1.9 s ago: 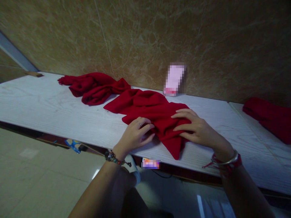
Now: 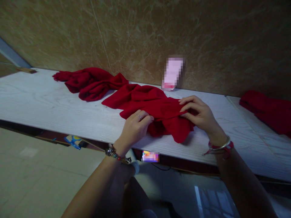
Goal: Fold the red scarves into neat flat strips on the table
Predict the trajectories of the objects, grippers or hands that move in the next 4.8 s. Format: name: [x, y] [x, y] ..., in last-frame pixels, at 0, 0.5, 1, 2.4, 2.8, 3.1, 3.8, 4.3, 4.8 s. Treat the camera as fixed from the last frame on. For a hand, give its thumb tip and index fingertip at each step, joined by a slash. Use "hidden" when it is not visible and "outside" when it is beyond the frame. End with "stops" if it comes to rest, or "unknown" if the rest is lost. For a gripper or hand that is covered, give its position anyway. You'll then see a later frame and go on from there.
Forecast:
red fringed scarf: [151, 109] [148, 110] [147, 109] stops
left hand: [150, 118]/[153, 121] [130, 116]/[132, 116] [133, 118]/[136, 118] [137, 120]/[140, 120] [138, 120]/[140, 120] [138, 120]/[141, 120] [134, 117]/[137, 119] [137, 120]/[140, 120] [137, 119]/[140, 119]
right hand: [179, 112]/[179, 115] [180, 108]/[181, 109] [172, 114]/[165, 114] [175, 111]/[170, 112] [171, 118]/[173, 118] [171, 117]/[176, 117] [180, 105]/[181, 106] [178, 108]/[180, 109] [175, 111]/[174, 112]

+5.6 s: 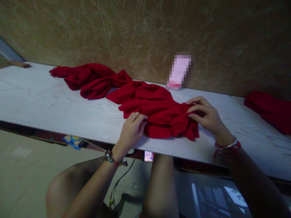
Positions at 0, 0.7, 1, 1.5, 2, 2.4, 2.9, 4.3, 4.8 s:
red fringed scarf: [154, 108] [163, 102] [162, 103] [165, 108] [166, 107] [166, 106] [164, 104] [163, 100] [167, 103]
left hand: [144, 121]/[148, 121] [159, 85]/[161, 85] [160, 91]/[164, 88] [173, 100]/[174, 97] [170, 96]/[171, 96] [169, 94]/[169, 94] [166, 92]/[166, 94] [156, 84]/[163, 80] [168, 94]/[169, 94]
right hand: [186, 113]/[186, 115] [201, 96]/[201, 98] [192, 100]/[193, 103] [191, 101]/[191, 102] [188, 100]/[186, 98] [194, 92]/[188, 93] [186, 103]/[182, 100] [207, 93]/[199, 91] [192, 97]/[190, 97]

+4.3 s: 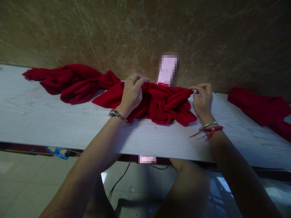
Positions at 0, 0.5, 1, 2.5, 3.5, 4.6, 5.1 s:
red fringed scarf: [151, 101] [156, 104] [151, 100] [151, 98] [155, 103] [148, 102] [157, 103]
left hand: [143, 85]/[150, 81] [155, 94]/[158, 94] [143, 83]/[146, 81] [146, 84]/[147, 84] [155, 94]/[157, 95] [137, 83]/[138, 86] [156, 96]/[158, 95]
right hand: [193, 92]/[186, 90] [180, 96]/[178, 96] [192, 92]/[190, 90] [190, 91]/[189, 92] [177, 99]/[174, 98] [181, 99]/[180, 100] [178, 101]/[175, 98]

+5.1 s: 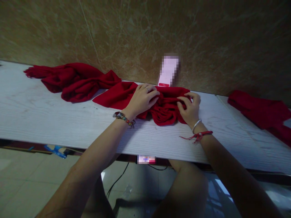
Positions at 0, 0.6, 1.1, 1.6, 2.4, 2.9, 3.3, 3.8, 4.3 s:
red fringed scarf: [158, 104] [153, 101] [155, 103] [159, 106] [156, 103] [162, 105] [156, 102] [161, 107] [158, 106]
left hand: [157, 96]/[159, 96] [148, 85]/[149, 86] [148, 91]/[156, 88] [158, 98]/[160, 96] [148, 92]/[151, 90] [159, 101]/[162, 100] [150, 86]/[153, 85] [155, 98]/[162, 96] [158, 95]/[159, 96]
right hand: [178, 101]/[176, 99] [189, 97]/[187, 97] [180, 102]/[180, 97] [184, 99]/[183, 99] [190, 98]/[190, 97] [183, 102]/[182, 102] [197, 95]/[195, 99] [188, 102]/[185, 97] [184, 102]/[183, 101]

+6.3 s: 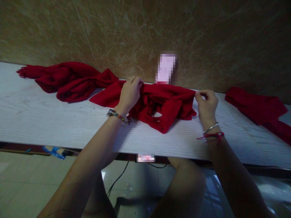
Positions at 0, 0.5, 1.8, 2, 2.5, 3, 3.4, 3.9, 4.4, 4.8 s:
red fringed scarf: [150, 101] [160, 107] [152, 98] [152, 101] [160, 106] [167, 104] [154, 103] [153, 101] [159, 107] [157, 106]
left hand: [140, 83]/[143, 84] [160, 100]/[164, 96] [140, 82]/[142, 80] [144, 93]/[151, 90] [160, 111]/[169, 103] [165, 108]/[164, 109] [153, 91]/[154, 91] [140, 90]/[146, 89] [162, 112]/[164, 105] [158, 100]/[161, 101]

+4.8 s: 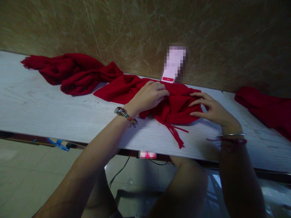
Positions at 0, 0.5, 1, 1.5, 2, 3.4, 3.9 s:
red fringed scarf: [163, 103] [159, 98] [162, 98] [170, 103] [168, 100] [169, 104] [160, 98]
left hand: [164, 96]/[168, 97] [154, 83]/[158, 83] [158, 84]/[158, 87] [166, 99]/[174, 98] [168, 95]/[172, 96] [164, 104]/[170, 92] [152, 91]/[163, 79]
right hand: [189, 114]/[187, 108] [194, 102]/[194, 103] [213, 90]/[215, 91] [209, 92]/[210, 94] [206, 98]/[206, 93] [185, 112]/[182, 103] [190, 108]/[187, 104]

